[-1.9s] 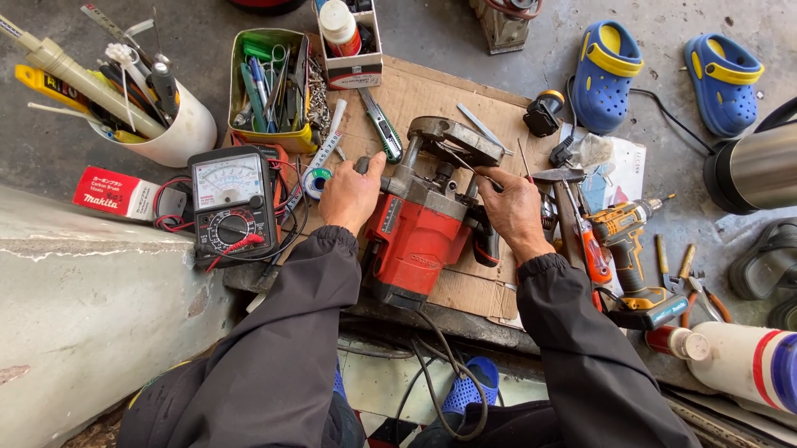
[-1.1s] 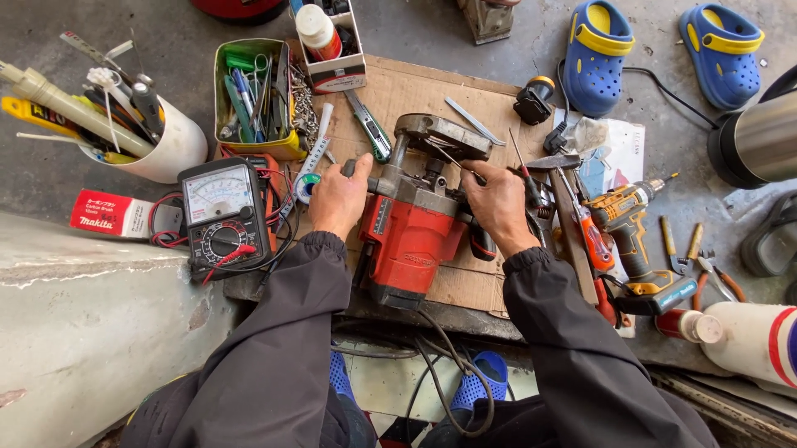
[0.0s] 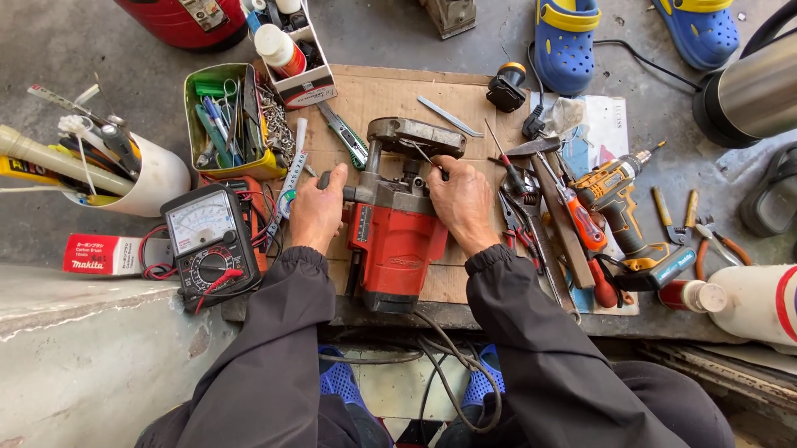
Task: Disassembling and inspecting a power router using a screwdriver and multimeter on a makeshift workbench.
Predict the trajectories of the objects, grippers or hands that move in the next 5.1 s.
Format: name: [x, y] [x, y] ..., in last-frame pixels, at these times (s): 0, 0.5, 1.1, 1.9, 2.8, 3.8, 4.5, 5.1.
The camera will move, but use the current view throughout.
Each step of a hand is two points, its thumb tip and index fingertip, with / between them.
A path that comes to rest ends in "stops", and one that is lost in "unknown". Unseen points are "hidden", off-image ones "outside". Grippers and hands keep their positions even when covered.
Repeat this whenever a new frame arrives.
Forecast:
right hand: [435, 169]/[428, 162] [432, 172]/[424, 162] [431, 171]/[424, 161] [430, 172]/[423, 162] [428, 173]/[422, 163] [430, 172]/[423, 163] [431, 171]/[425, 163] [447, 176]/[444, 166]

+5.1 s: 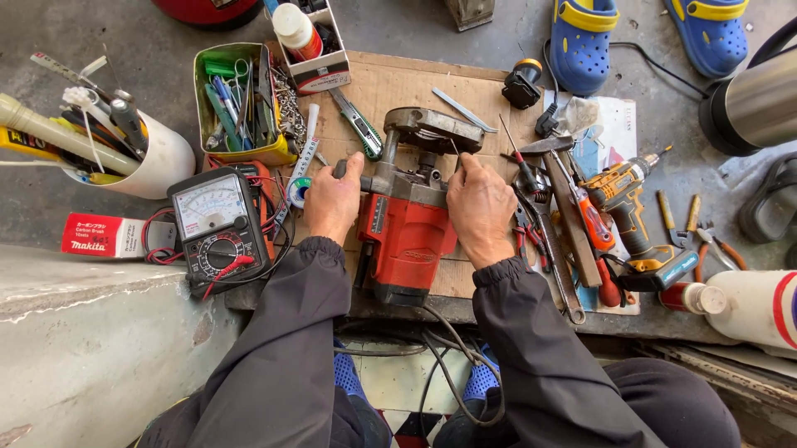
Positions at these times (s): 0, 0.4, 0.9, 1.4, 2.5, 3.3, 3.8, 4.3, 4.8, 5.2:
black-handled screwdriver with red cap: [462, 162] [474, 162] [570, 191] [540, 203] [493, 203] [476, 181] [468, 181] [480, 177] [512, 170] [574, 143]
right hand: [463, 169]/[460, 159] [472, 167]/[470, 158] [576, 212]/[572, 182] [540, 213]/[536, 200] [500, 210]/[493, 213] [467, 196]/[454, 188] [452, 194]/[450, 198] [458, 184]/[459, 193] [489, 168]/[488, 177] [549, 137]/[546, 146]

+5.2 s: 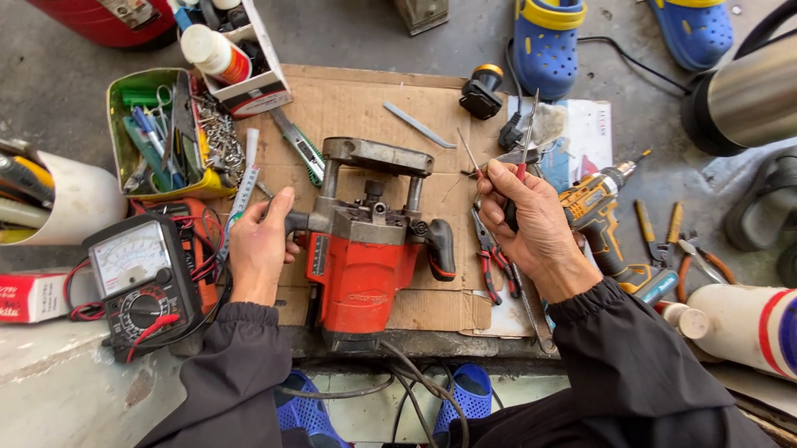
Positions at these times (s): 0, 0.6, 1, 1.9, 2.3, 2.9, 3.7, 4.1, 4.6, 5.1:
red power router: [365, 243] [370, 236] [370, 235] [365, 232] [371, 231] [370, 227] [376, 229] [378, 224] [379, 228] [393, 251]
black-handled screwdriver with red cap: [522, 168] [532, 14] [572, 11] [484, 217] [480, 182] [482, 181] [489, 215] [465, 214] [510, 253] [538, 282]
left hand: [291, 197]/[287, 210] [293, 187]/[291, 201] [291, 186]/[291, 198] [288, 184]/[293, 196] [293, 185]/[297, 197] [295, 184]/[298, 196] [310, 184]/[308, 197] [314, 190]/[312, 200] [278, 221]/[277, 226] [279, 255]/[285, 264]
right hand: [494, 162]/[492, 171] [499, 28]/[499, 17] [538, 14]/[530, 20] [471, 235]/[471, 224] [472, 186]/[466, 185] [469, 191]/[471, 183] [473, 220]/[473, 232] [460, 208]/[469, 237] [534, 203]/[491, 242] [524, 215]/[491, 241]

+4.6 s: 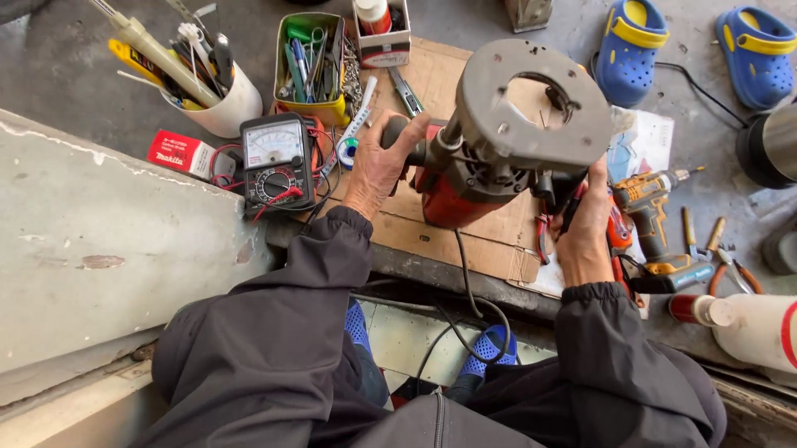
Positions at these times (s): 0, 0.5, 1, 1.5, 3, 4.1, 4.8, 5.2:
red power router: [488, 149] [486, 178] [471, 180] [473, 176] [474, 166] [480, 172] stops
black-handled screwdriver with red cap: [580, 192] [606, 203] [638, 219] [702, 206] [626, 147] [594, 144] [614, 142] [605, 141]
left hand: [427, 119]/[414, 133] [412, 152]/[402, 170] [401, 166]/[391, 166] [400, 169]/[393, 174] [409, 160]/[401, 159] [411, 167]/[409, 165] stops
right hand: [610, 148]/[563, 186] [594, 169]/[556, 197] [637, 226]/[628, 204] [716, 244]/[687, 184] [602, 127]/[621, 132] [571, 125]/[581, 135] [599, 119]/[603, 132] [593, 120]/[599, 132]

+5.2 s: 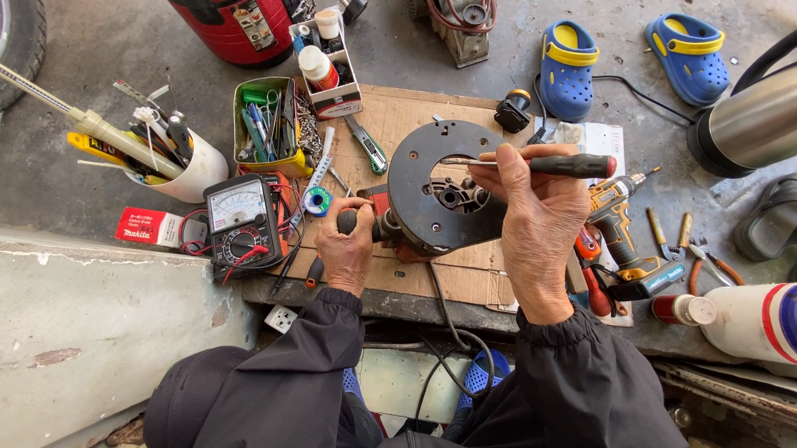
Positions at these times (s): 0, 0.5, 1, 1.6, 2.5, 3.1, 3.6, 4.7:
black-handled screwdriver with red cap: [523, 164] [522, 164] [532, 167] [514, 177] [505, 185] [509, 198] [497, 181] [477, 176]
right hand: [507, 148]/[517, 157] [499, 155]/[509, 161] [508, 160]/[518, 164] [485, 183]/[500, 171] [475, 188]/[496, 179] [481, 203]/[496, 197] [469, 182]/[490, 180] [447, 175]/[470, 177]

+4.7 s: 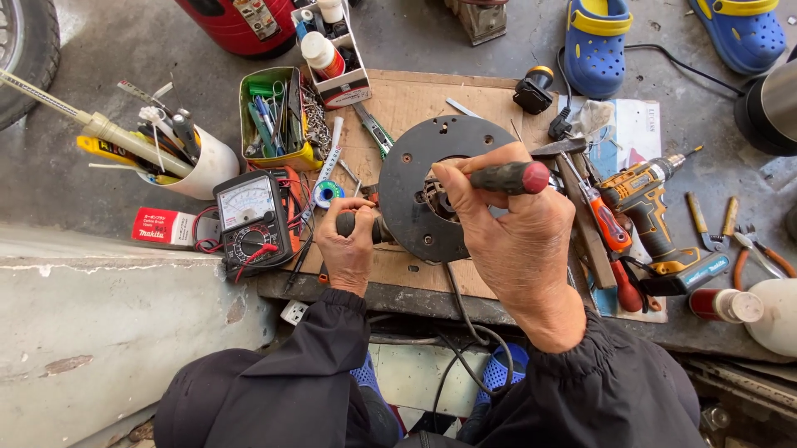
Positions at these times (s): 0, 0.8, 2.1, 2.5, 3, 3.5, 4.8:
red power router: [433, 199] [440, 199] [445, 197] [448, 195] [452, 196] [456, 195] [461, 193]
black-handled screwdriver with red cap: [473, 179] [464, 198] [469, 194] [488, 209] [602, 167] [551, 154] [536, 159]
right hand: [440, 178]/[465, 180] [436, 194]/[458, 190] [437, 189]/[459, 187] [453, 207]/[472, 201] [561, 157]/[594, 159] [516, 152]/[540, 151] [502, 149]/[526, 162]

